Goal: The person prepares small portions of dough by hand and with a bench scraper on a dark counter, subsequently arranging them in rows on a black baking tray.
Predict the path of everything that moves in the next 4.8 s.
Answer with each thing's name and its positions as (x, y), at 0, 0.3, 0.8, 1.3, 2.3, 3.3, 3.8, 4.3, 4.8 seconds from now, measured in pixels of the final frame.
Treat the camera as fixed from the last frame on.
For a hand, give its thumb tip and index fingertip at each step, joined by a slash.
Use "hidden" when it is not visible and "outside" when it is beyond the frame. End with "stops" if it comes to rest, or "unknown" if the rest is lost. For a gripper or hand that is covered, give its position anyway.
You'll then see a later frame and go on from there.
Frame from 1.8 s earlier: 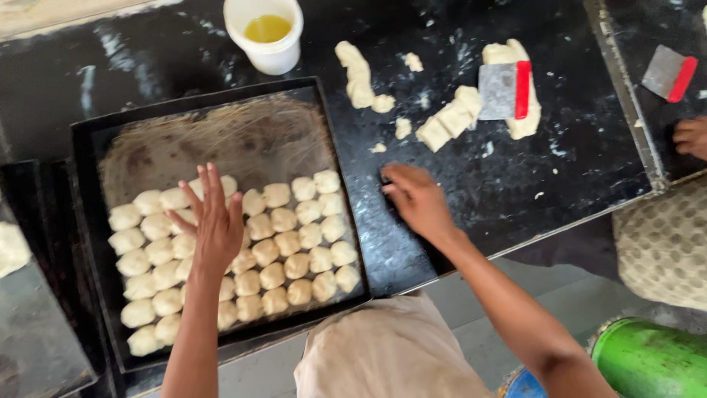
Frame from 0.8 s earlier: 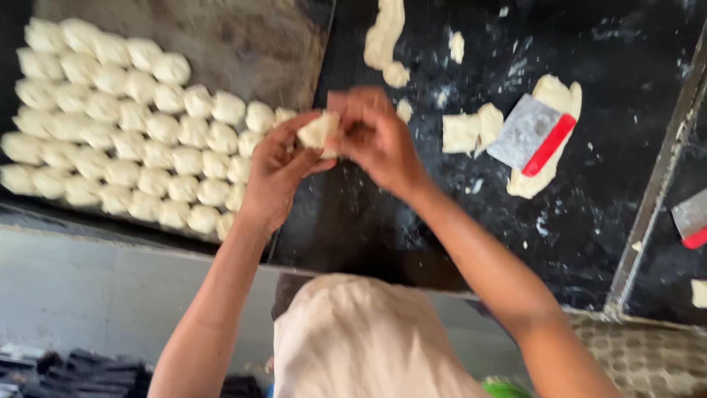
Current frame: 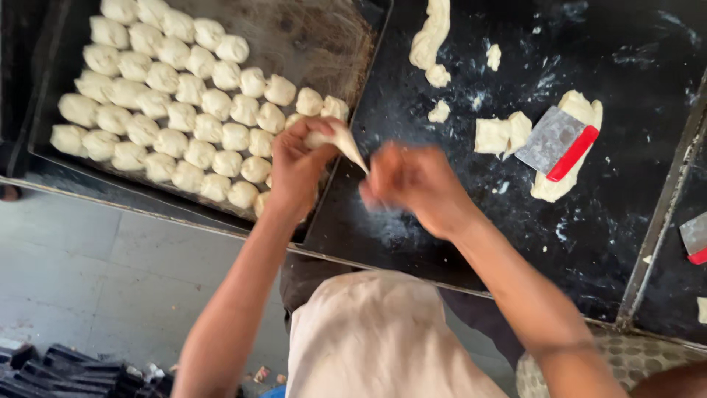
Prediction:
small dough portion: (340, 140) (354, 156) (310, 147) (254, 75) (256, 68) stops
small dough portion: (492, 136) (492, 136) (492, 136) (492, 136) (416, 140) (369, 142) (312, 132) (286, 69) (278, 80)
left hand: (339, 145)/(331, 129) (342, 173)/(341, 152) (280, 162)/(307, 125) (231, 66)/(223, 27) (412, 136)/(432, 120) (364, 145)/(363, 119) (314, 137)/(320, 96) (277, 58)/(282, 38) (281, 84)/(288, 56)
right hand: (384, 193)/(384, 179) (383, 186)/(387, 147) (301, 143)/(305, 103) (238, 74)/(235, 23) (431, 155)/(438, 132) (386, 171)/(377, 154) (316, 129)/(324, 90) (334, 102)/(343, 76) (541, 142)/(621, 120)

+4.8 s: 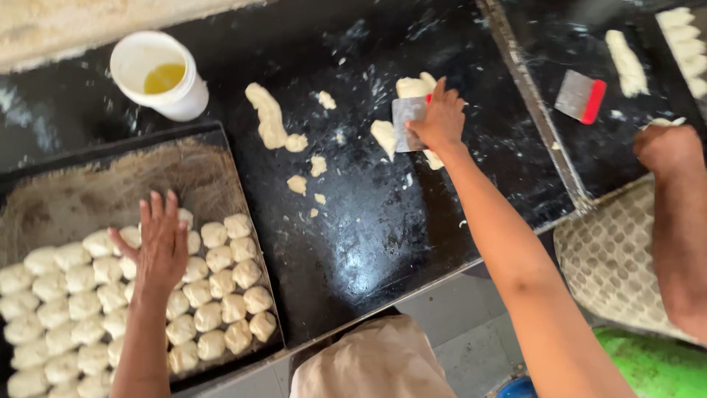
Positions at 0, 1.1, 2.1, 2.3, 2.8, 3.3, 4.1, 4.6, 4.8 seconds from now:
bench scraper with red handle: (413, 123) (359, 95) (343, 121) stops
small dough portion: (383, 137) (331, 161) (296, 235) (284, 250) (254, 270) (237, 285) (216, 207) (226, 205) (226, 205)
long slab of dough: (420, 94) (420, 94) (420, 94) (420, 94) (420, 94) (420, 94) (420, 94) (443, 143) (433, 179)
left hand: (182, 226)/(173, 201) (324, 166)/(316, 142) (292, 258)/(278, 225) (286, 254)/(279, 229) (266, 275)/(254, 260) (237, 290)/(231, 254) (210, 222)/(211, 207) (344, 220)/(341, 205) (375, 204)/(397, 208)
right hand: (409, 128)/(446, 81) (362, 149)/(347, 133) (315, 243)/(299, 221) (299, 270)/(288, 259) (262, 262)/(250, 254) (242, 291)/(207, 277) (300, 197)/(287, 189) (406, 119)/(424, 101) (398, 258)/(404, 235)

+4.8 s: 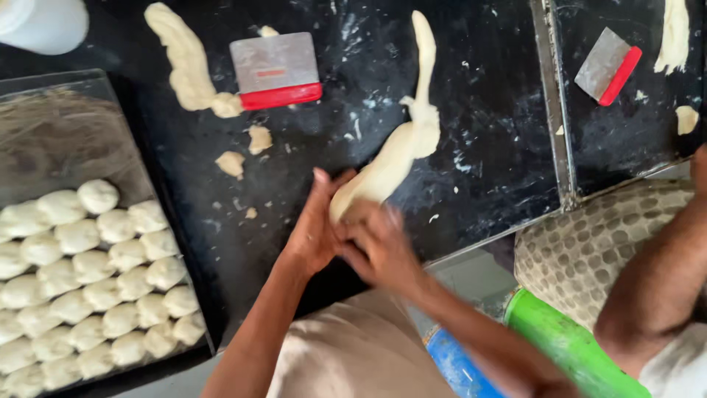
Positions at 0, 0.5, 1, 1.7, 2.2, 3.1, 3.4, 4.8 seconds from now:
bench scraper with red handle: (276, 71) (276, 71) (276, 71) (276, 71) (276, 71) (276, 71) (276, 71) (364, 109)
long slab of dough: (395, 160) (379, 172) (389, 163) (366, 137) (324, 180) (354, 131) (370, 140) (338, 140)
left hand: (321, 185)/(353, 186) (340, 218)/(330, 185) (301, 229)/(307, 195) (257, 235)/(262, 195) (260, 230)/(258, 184) (265, 179)/(265, 162) (287, 178)/(283, 159) (266, 185)/(256, 168)
right hand: (342, 251)/(352, 225) (397, 129)/(417, 83) outside outside unknown

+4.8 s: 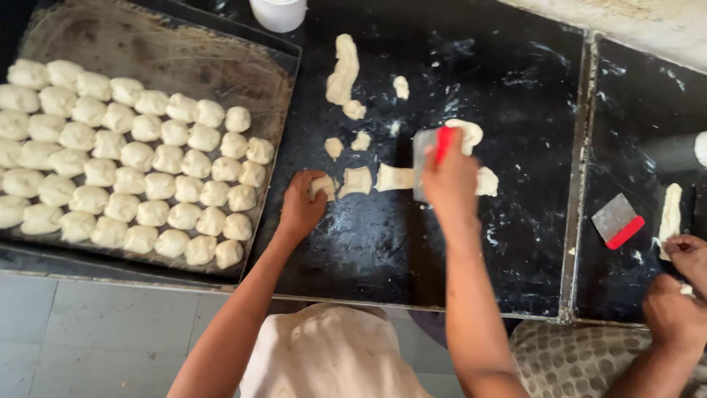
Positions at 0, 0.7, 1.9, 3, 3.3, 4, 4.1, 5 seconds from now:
bench scraper with red handle: (433, 163) (475, 186) (412, 120) stops
small dough portion: (321, 187) (325, 142) (269, 191) (273, 143) (264, 135) (239, 115) stops
small dough portion: (356, 181) (356, 181) (356, 181) (356, 181) (356, 181) (329, 154) (309, 156) (268, 130)
left hand: (320, 191)/(320, 175) (329, 163)/(336, 140) (272, 208)/(266, 185) (268, 143)/(288, 121) (251, 117)/(265, 92) (289, 145)/(297, 114) (295, 160)/(305, 127) (266, 151)/(271, 132)
right hand: (429, 153)/(447, 141) (490, 172)/(505, 169) (280, 192)/(279, 173) (276, 144)/(268, 118) (260, 151)/(258, 113) (340, 173)/(336, 151) (326, 164)/(327, 133) (288, 166)/(278, 150)

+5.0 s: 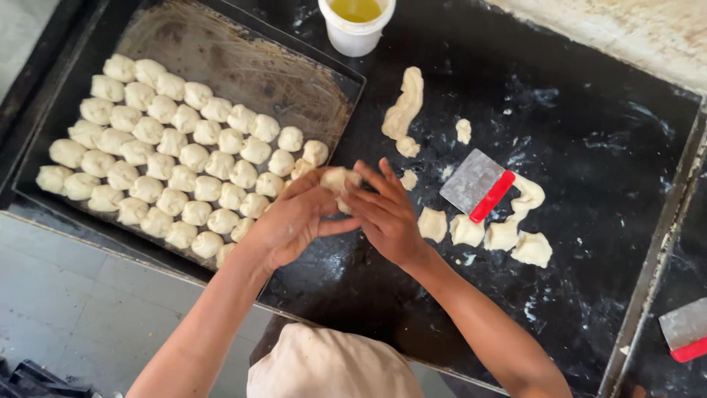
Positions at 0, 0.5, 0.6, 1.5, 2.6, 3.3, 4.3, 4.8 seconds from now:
small dough portion: (340, 182) (291, 179) (290, 182) (202, 129) (164, 39) stops
small dough portion: (432, 224) (432, 224) (432, 224) (432, 224) (438, 219) (352, 210) (299, 174) (273, 143)
left hand: (333, 185)/(342, 166) (302, 196)/(299, 178) (295, 193)/(296, 175) (186, 134)/(212, 111) (337, 206)/(363, 184) (348, 207)/(355, 184) (302, 179)/(312, 145) (279, 144)/(297, 125)
right hand: (350, 206)/(344, 192) (358, 252)/(359, 242) (357, 228)/(363, 201) (190, 134)/(199, 107) (454, 243)/(457, 220) (353, 234)/(356, 210) (309, 203)/(315, 183) (373, 214)/(386, 195)

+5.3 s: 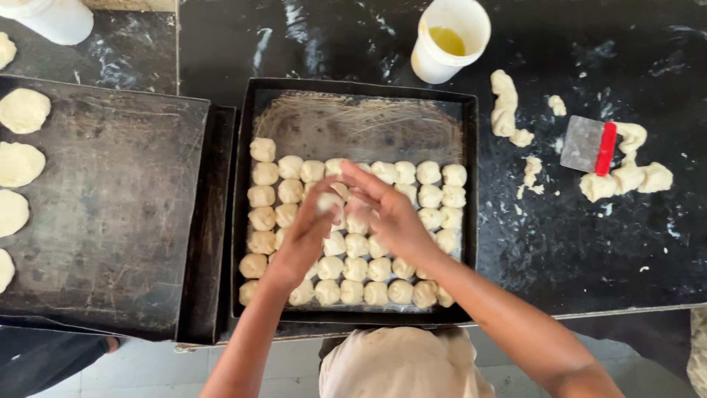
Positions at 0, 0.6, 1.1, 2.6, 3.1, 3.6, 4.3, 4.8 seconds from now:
small dough portion: (330, 202) (260, 139) (280, 138) stops
small dough portion: (598, 186) (598, 186) (598, 186) (468, 167) (479, 213) (412, 198) (353, 214) (296, 143)
left hand: (337, 209)/(335, 174) (224, 134)/(209, 109) (337, 180)/(326, 125) (481, 189)/(479, 179) (481, 218)/(472, 206) (424, 204)/(418, 185) (351, 232)/(364, 197) (269, 196)/(235, 159)
right hand: (346, 208)/(343, 171) (269, 109)/(268, 107) (545, 203)/(549, 191) (585, 251)/(568, 248) (512, 235)/(519, 216) (480, 271)/(481, 258) (355, 210)/(349, 167) (328, 141)/(315, 126)

